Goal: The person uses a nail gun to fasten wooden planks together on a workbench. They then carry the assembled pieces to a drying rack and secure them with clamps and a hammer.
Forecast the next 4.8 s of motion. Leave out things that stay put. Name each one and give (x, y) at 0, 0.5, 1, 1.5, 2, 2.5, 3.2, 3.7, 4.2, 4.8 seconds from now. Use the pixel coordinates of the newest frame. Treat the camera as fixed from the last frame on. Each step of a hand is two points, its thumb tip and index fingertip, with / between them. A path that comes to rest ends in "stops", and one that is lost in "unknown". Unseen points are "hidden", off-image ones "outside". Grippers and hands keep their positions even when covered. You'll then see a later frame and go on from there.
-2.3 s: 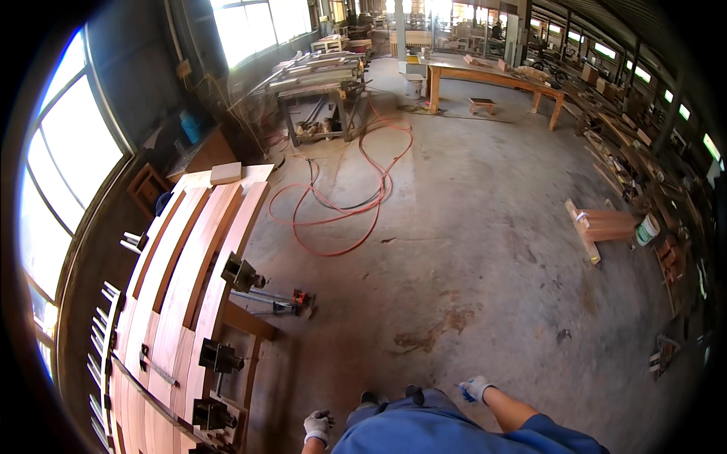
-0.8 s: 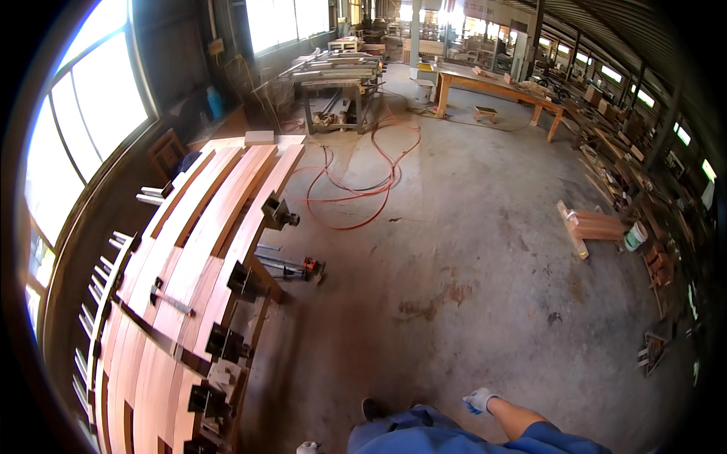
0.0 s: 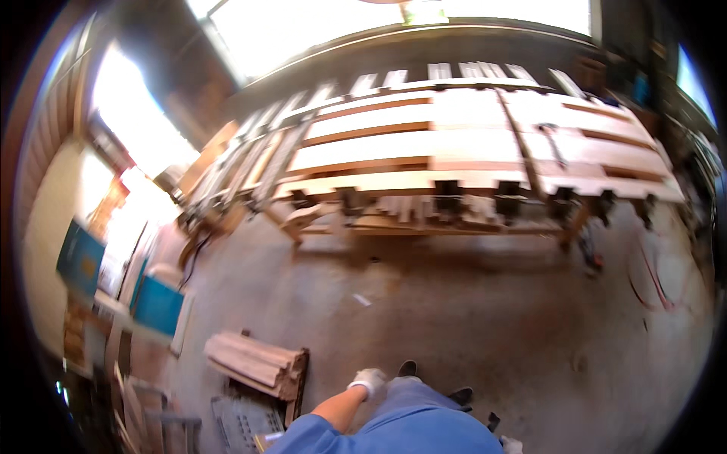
wooden clamp-turning handle: (307, 216) (307, 216) (307, 216) (300, 234) (306, 245) (359, 289) (451, 247) (458, 249) (455, 247) (448, 254)
left hand: (384, 386)/(383, 380) (325, 405)/(330, 406) (317, 411)/(319, 407) (322, 405)/(325, 403) (314, 387)/(316, 389) (289, 331)/(291, 332) (383, 276)/(385, 275) (412, 263)/(414, 264) (414, 261)/(417, 262) (442, 265)/(442, 254)
right hand: (497, 444)/(499, 444) (483, 385)/(482, 390) (356, 279)/(364, 276) (307, 238)/(308, 220) (317, 244)/(318, 236) (367, 304)/(380, 296) (472, 244)/(471, 238) (464, 242)/(466, 241) (469, 238)/(471, 238) (454, 235)/(458, 235)

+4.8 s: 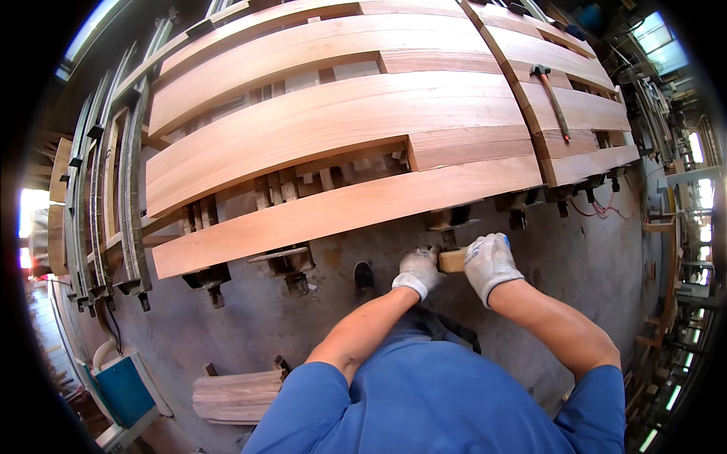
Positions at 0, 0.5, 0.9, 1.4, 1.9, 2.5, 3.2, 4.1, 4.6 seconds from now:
wooden clamp-turning handle: (452, 261) (455, 248) (435, 250) (419, 258) (412, 268) (425, 259) (400, 280) (395, 284) (460, 286)
left hand: (445, 272)/(437, 251) (441, 260)/(431, 240) (399, 270)/(390, 244) (379, 276)/(374, 254) (387, 285)/(381, 260) (408, 260)/(398, 252) (390, 261)/(389, 252) (439, 254)/(425, 249) (478, 278)/(464, 261)
right hand: (477, 261)/(478, 255) (489, 243)/(488, 241) (484, 247)/(484, 236) (473, 257)/(473, 236) (452, 259)/(453, 241) (466, 243)/(466, 224) (442, 237)/(448, 237) (418, 241)/(418, 235) (493, 255)/(488, 264)

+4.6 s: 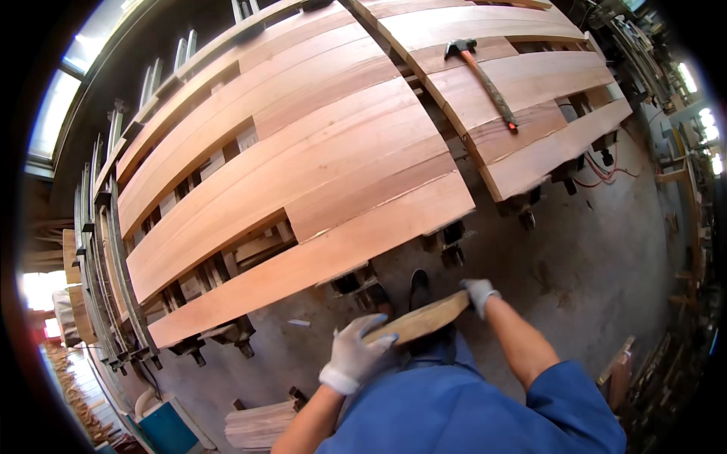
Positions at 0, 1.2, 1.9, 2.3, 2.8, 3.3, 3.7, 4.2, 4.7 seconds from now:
wooden clamp-turning handle: (418, 322) (444, 272) (433, 282) (434, 279) (440, 272) (453, 264) stops
claw hammer with orange handle: (485, 83) (485, 83) (485, 83) (485, 83) (485, 83) (484, 80) (494, 72) (497, 139) (512, 124)
left hand: (393, 339)/(380, 318) (396, 295)/(396, 272) (513, 277)/(519, 255) (547, 250)/(554, 224) (549, 247)/(558, 211) (421, 182)/(412, 155) (408, 169)/(400, 151) stops
right hand: (459, 280)/(458, 289) (498, 226)/(494, 236) (448, 242)/(447, 256) (467, 247)/(458, 258) (548, 237)/(539, 244) (494, 118)/(506, 114) (500, 105)/(506, 113) (505, 190)/(514, 194) (511, 177)/(518, 184)

